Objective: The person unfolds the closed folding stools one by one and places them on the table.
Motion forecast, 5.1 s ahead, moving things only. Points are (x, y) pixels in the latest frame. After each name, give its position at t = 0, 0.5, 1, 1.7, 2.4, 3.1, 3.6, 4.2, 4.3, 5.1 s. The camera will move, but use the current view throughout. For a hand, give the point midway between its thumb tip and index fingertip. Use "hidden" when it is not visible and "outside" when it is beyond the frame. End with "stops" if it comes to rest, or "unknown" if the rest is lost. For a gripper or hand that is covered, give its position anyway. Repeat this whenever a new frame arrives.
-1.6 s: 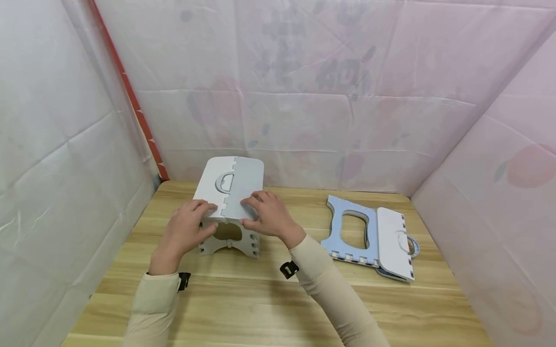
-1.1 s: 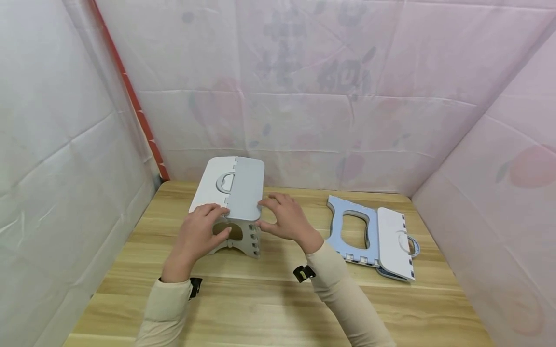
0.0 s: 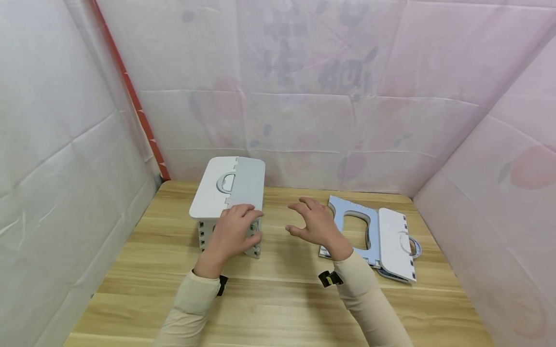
left hand: (267, 225) (282, 229) (297, 236) (308, 243) (312, 251) (319, 253) (323, 252) (327, 254) (327, 254) (335, 252)
right hand: (296, 218) (312, 221) (322, 225) (337, 231) (350, 239) (367, 243) (375, 244) (383, 250) (385, 251) (400, 254)

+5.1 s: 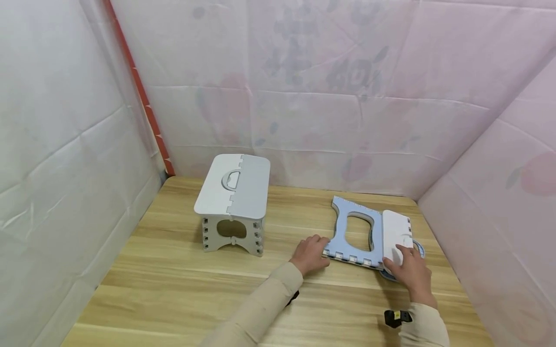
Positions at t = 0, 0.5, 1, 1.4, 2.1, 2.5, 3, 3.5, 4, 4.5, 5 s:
blue and white folding stool: (375, 241) (375, 241) (375, 241) (375, 240) (375, 239) (376, 237) (377, 235) (376, 231) (376, 229) (375, 226) (372, 222)
right hand: (403, 257) (413, 261) (423, 267) (424, 267) (432, 269) (435, 266) (440, 261) (439, 255) (437, 248) (436, 240) (432, 233)

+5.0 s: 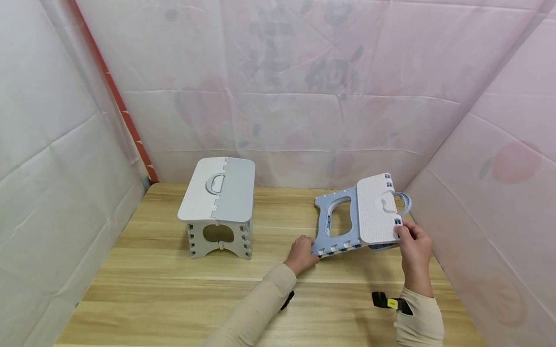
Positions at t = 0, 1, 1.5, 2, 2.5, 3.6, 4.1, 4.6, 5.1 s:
blue and white folding stool: (356, 218) (350, 212) (346, 208) (341, 205) (338, 205) (329, 203) stops
left hand: (325, 256) (325, 256) (326, 253) (328, 254) (327, 255) (326, 255) (326, 256) (324, 252) (328, 244)
right hand: (411, 225) (399, 212) (390, 205) (380, 201) (374, 199) (355, 196) (349, 196) stops

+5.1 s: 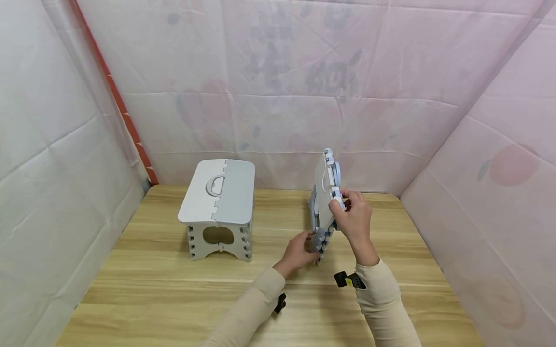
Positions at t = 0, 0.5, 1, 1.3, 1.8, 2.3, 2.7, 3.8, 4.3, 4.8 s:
right hand: (348, 197) (347, 197) (347, 196) (349, 200) (351, 213) (348, 226) (341, 234) (336, 235) (341, 236) (342, 233)

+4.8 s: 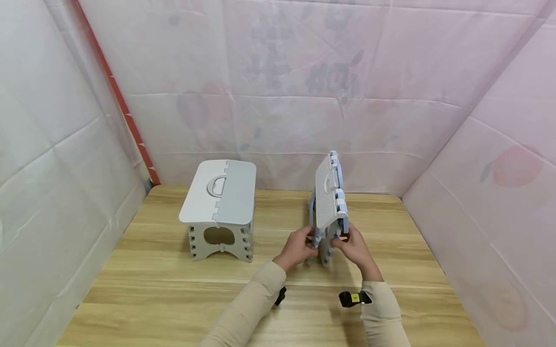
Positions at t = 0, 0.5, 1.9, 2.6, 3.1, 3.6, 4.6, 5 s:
left hand: (326, 246) (324, 245) (321, 245) (318, 245) (315, 243) (314, 244) stops
right hand: (343, 234) (345, 235) (353, 237) (354, 237) (355, 236) (358, 235) stops

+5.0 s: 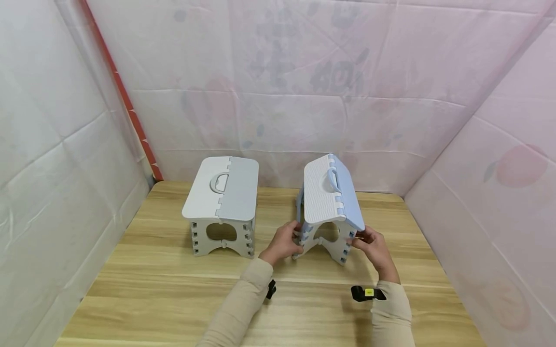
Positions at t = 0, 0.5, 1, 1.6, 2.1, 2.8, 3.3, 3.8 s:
left hand: (311, 242) (312, 242) (314, 240) (315, 226) (320, 220) (334, 218) stops
right hand: (360, 236) (361, 237) (362, 237) (372, 232) (373, 224) (360, 211) (355, 209) (353, 210)

